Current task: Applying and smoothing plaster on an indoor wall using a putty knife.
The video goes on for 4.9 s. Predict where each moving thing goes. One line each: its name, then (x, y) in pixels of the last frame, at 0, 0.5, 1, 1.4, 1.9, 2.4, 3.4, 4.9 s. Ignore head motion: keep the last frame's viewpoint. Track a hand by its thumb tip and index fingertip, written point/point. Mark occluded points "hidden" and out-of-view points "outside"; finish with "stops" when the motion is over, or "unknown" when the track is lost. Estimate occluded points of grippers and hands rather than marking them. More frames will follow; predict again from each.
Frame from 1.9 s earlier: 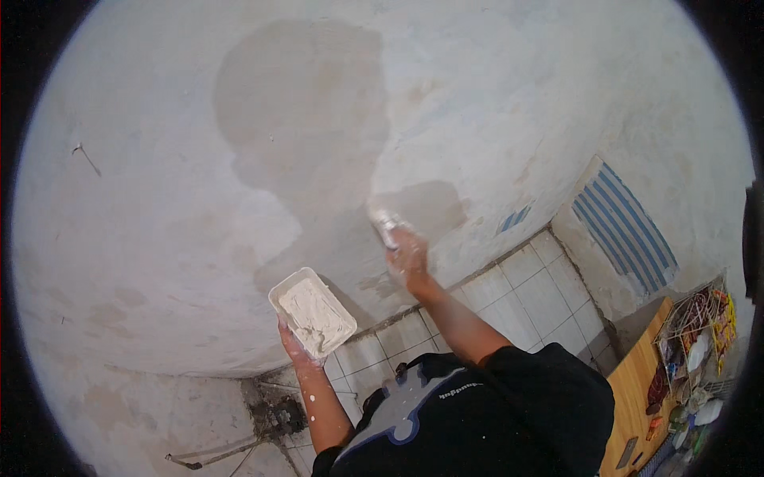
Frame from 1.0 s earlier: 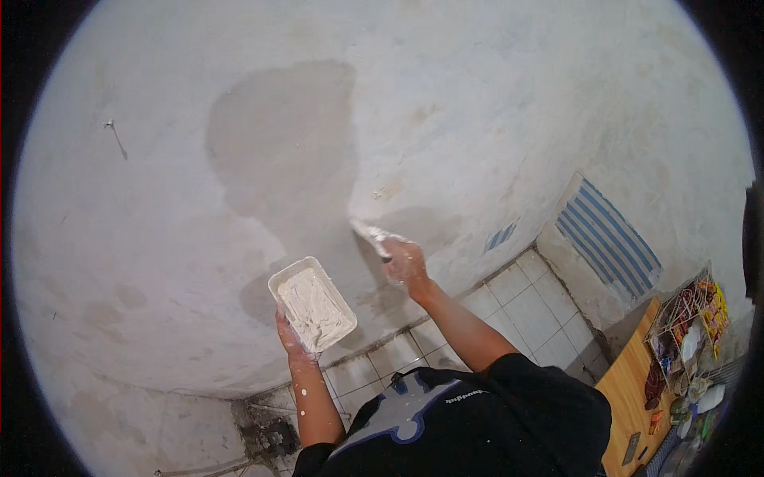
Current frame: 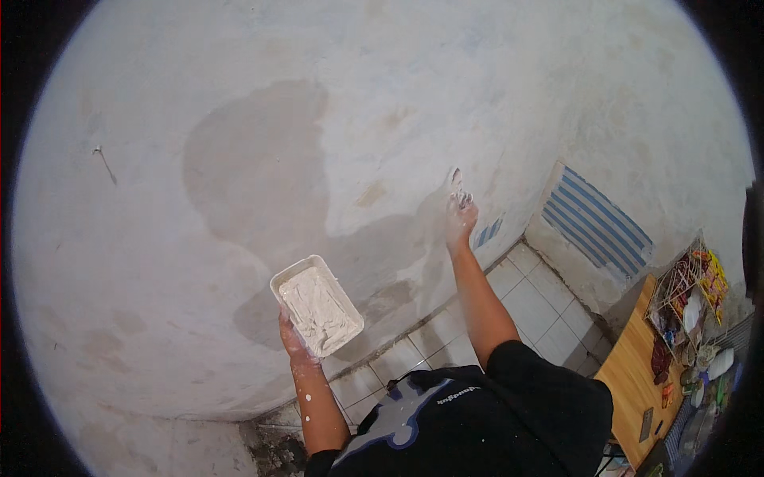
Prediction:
plaster-covered red putty knife: (457, 190) (393, 224) (365, 248) (428, 212) (372, 206) (393, 179) (444, 193) (389, 180)
right hand: (448, 198)/(449, 198) (398, 236)/(400, 227) (373, 266)/(371, 256) (431, 211)/(428, 215) (379, 219)/(380, 213) (392, 200)/(394, 187) (437, 201)/(441, 201) (396, 204)/(395, 192)

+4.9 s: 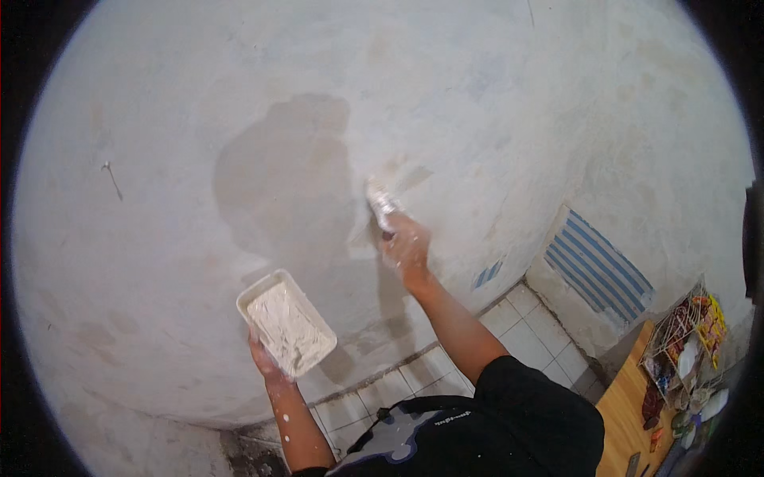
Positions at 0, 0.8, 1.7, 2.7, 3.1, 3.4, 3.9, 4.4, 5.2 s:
white rectangular plaster tub: (286, 323) (286, 314) (275, 319) (268, 321) (266, 326) (264, 323) (262, 326) (262, 322) (269, 327)
plaster-covered red putty knife: (382, 205) (332, 265) (328, 259) (317, 285) (316, 282) (313, 289) (306, 304) (308, 316) (323, 302)
left hand: (247, 326)/(267, 302) (254, 317)/(275, 296) (250, 321)/(250, 308) (251, 319)/(242, 309) (253, 322)/(240, 313) (251, 320)/(240, 311) (250, 321)/(240, 313) (253, 319)/(239, 306) (255, 325)/(245, 312)
right hand: (387, 230)/(387, 218) (341, 281)/(340, 272) (340, 266)/(339, 258) (326, 312)/(321, 292) (327, 304)/(325, 286) (324, 317)/(319, 293) (315, 314)/(315, 310) (310, 323)/(310, 318) (329, 298)/(328, 281)

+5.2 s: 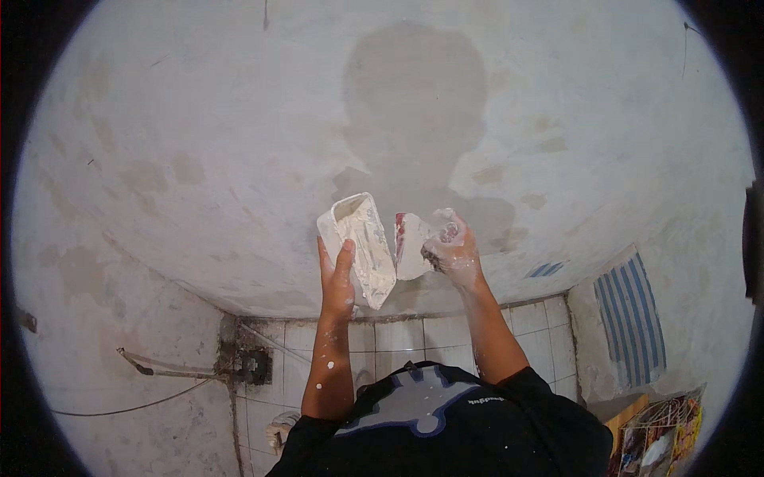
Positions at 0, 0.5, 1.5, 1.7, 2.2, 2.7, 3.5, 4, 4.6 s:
white rectangular plaster tub: (358, 248) (358, 252) (352, 249) (354, 248) (357, 254) (358, 275) (369, 302) (354, 308) (362, 306)
plaster-covered red putty knife: (420, 243) (412, 247) (420, 236) (411, 237) (380, 244) (405, 259) (448, 305) (410, 305) (438, 278)
left hand: (347, 242)/(335, 223) (341, 243)/(339, 227) (327, 251)/(336, 231) (331, 252)/(336, 232) (341, 253)/(346, 235) (323, 262)/(348, 254) (353, 283)/(363, 290) (345, 290)/(349, 297) (356, 289)/(362, 295)
right hand: (428, 243)/(433, 226) (420, 243)/(424, 227) (434, 229)/(438, 225) (422, 232)/(431, 225) (378, 251)/(389, 240) (421, 258)/(417, 250) (452, 306)/(450, 303) (409, 307)/(410, 306) (445, 284)/(442, 283)

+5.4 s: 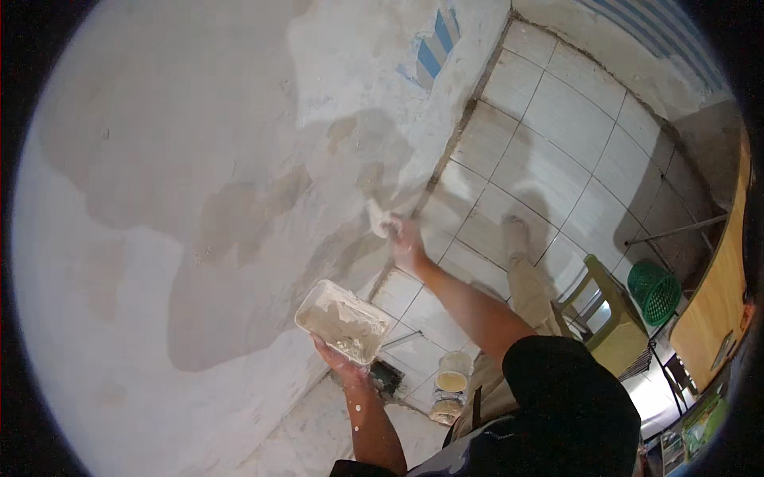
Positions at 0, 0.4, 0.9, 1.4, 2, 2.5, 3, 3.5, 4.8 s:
plaster-covered red putty knife: (381, 218) (380, 188) (327, 233) (406, 196) (396, 222) (392, 203) (390, 178) (369, 204) (404, 146)
left hand: (309, 337)/(324, 312) (315, 339)/(326, 316) (311, 335)/(325, 311) (318, 330)/(334, 308) (315, 338)/(332, 320) (323, 326)/(339, 308) (322, 334)/(345, 304) (309, 340)/(332, 310) (315, 334)/(337, 302)
right hand: (379, 230)/(378, 230) (378, 191)/(379, 194) (341, 242)/(340, 230) (420, 189)/(408, 197) (402, 224)/(402, 223) (395, 202)/(393, 200) (395, 179)/(394, 176) (369, 218)/(365, 208) (397, 149)/(400, 150)

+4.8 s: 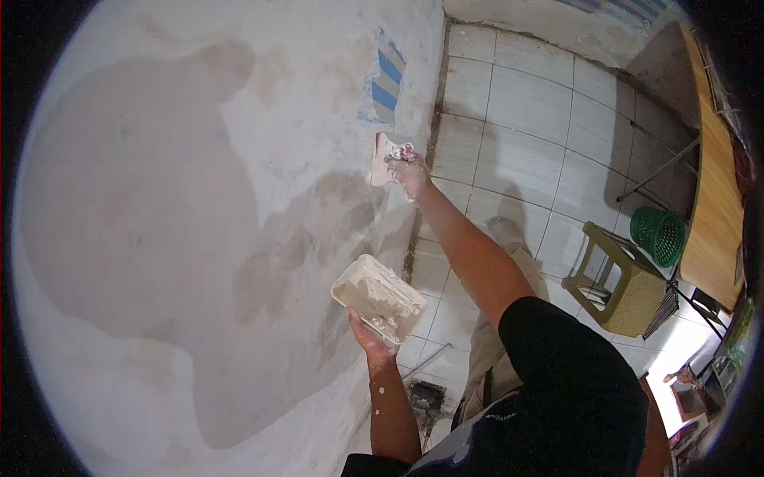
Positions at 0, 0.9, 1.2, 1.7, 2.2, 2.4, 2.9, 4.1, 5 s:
white rectangular plaster tub: (378, 299) (373, 301) (389, 291) (390, 284) (382, 297) (391, 298) (381, 307) (335, 363) (398, 372)
plaster-covered red putty knife: (388, 159) (410, 192) (419, 168) (405, 197) (394, 188) (399, 172) (352, 174) (454, 299) (460, 360)
left hand: (347, 311)/(361, 288) (341, 309)/(357, 285) (353, 299)/(371, 279) (357, 280)/(377, 269) (354, 294)/(372, 284) (358, 302)/(378, 284) (347, 317)/(365, 288) (303, 394)/(299, 332) (412, 404)/(332, 345)
right hand: (383, 162)/(386, 162) (408, 186)/(406, 183) (421, 173)/(417, 169) (406, 200)/(404, 195) (407, 181)/(401, 182) (401, 173)/(399, 172) (364, 172)/(357, 171) (472, 320)/(463, 300) (478, 364)/(477, 351)

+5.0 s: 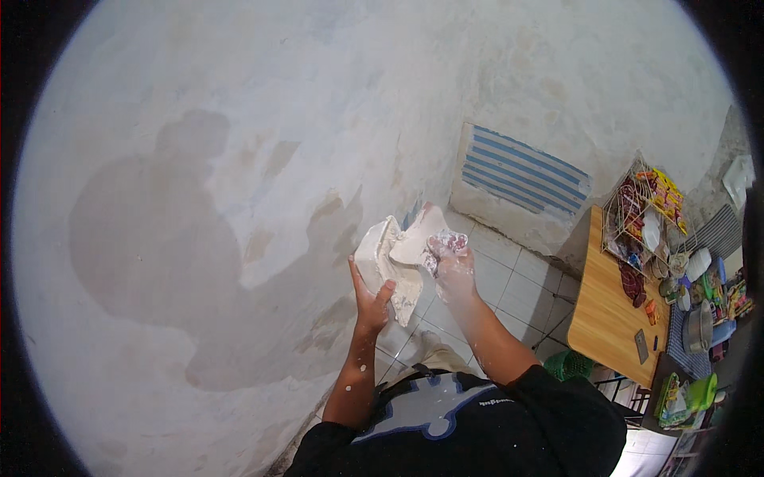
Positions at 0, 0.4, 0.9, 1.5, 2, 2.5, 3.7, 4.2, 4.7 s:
white rectangular plaster tub: (388, 268) (376, 247) (387, 244) (393, 256) (393, 257) (377, 277) (363, 332) (373, 331) (363, 328)
plaster-covered red putty knife: (426, 238) (430, 236) (431, 245) (425, 228) (414, 219) (436, 246) (377, 287) (397, 300) (376, 288)
left hand: (390, 281)/(359, 253) (370, 260)/(357, 242) (388, 261)/(367, 237) (391, 262)/(374, 242) (386, 254)/(370, 237) (357, 270)/(372, 266) (358, 322)/(361, 332) (366, 319)/(370, 329) (357, 316)/(361, 326)
right hand: (432, 241)/(432, 235) (439, 247)/(434, 248) (434, 252)/(435, 255) (429, 234)/(429, 238) (416, 226)/(416, 229) (442, 245)/(439, 241) (380, 291)/(379, 290) (399, 301)/(400, 301) (378, 292)/(379, 293)

